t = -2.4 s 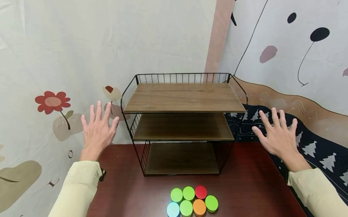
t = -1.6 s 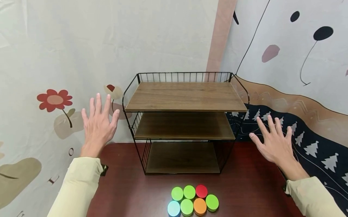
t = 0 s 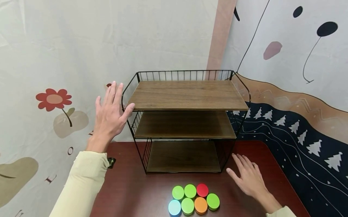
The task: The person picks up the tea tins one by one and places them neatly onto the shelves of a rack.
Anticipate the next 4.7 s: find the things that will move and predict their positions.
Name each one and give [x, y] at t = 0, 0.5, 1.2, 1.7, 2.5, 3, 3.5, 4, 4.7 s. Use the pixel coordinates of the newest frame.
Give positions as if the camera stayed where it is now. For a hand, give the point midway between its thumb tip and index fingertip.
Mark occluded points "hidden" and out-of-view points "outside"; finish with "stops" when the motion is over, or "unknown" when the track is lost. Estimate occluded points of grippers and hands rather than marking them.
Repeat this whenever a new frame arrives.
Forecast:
green round tea tin: [213, 202] [213, 202] [213, 202] [213, 202] [213, 201] [213, 201] [214, 195] [215, 184] [216, 171]
left hand: [122, 93] [130, 98] stops
right hand: [226, 162] [218, 173] [208, 191] [207, 202] [206, 201] [207, 201] [208, 196] [210, 186] [211, 172]

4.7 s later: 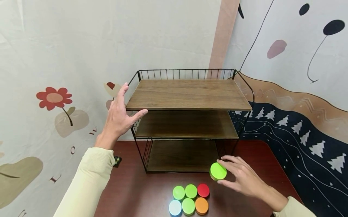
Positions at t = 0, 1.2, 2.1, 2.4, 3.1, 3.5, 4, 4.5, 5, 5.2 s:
green round tea tin: [218, 172] [227, 141] [235, 116] [234, 111] [239, 100] [240, 99] stops
right hand: [213, 173] [223, 142] [231, 117] [231, 111] [235, 101] [236, 99] [238, 98] [241, 97] [251, 104] [252, 110]

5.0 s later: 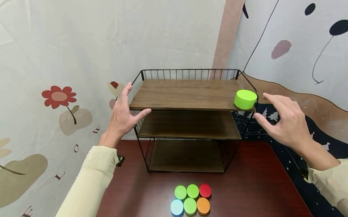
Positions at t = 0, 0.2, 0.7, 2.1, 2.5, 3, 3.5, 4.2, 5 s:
right hand: [255, 105] [255, 111] [247, 132] [214, 174] [208, 179] [204, 185] [202, 190] [200, 192] [200, 191]

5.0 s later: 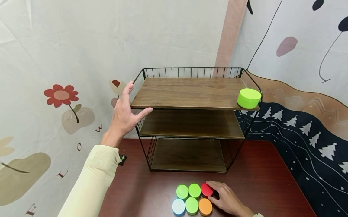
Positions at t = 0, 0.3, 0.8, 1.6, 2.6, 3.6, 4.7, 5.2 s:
red round tea tin: [207, 190] [208, 188] [209, 184] [212, 176] [215, 161] [219, 134] [227, 101] [227, 98]
right hand: [202, 191] [203, 189] [204, 185] [207, 178] [211, 163] [216, 135] [223, 103] [225, 99]

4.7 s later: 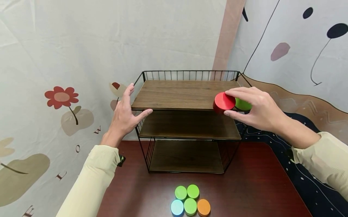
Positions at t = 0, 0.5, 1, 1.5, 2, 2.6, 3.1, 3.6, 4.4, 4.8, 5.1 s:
right hand: [220, 104] [222, 101] [223, 100] [225, 97] [226, 96] [232, 98] [231, 119] [219, 147] [207, 172] [205, 183] [202, 191]

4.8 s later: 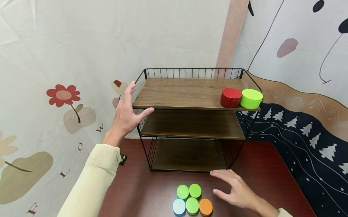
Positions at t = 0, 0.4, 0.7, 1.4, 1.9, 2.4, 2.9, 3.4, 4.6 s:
orange round tea tin: [206, 207] [206, 207] [206, 207] [206, 207] [205, 207] [205, 207] [206, 207] [205, 207] [203, 193]
right hand: [207, 183] [204, 191] [203, 197] [202, 206] [200, 209] [201, 208] [200, 208] [200, 208] [199, 194]

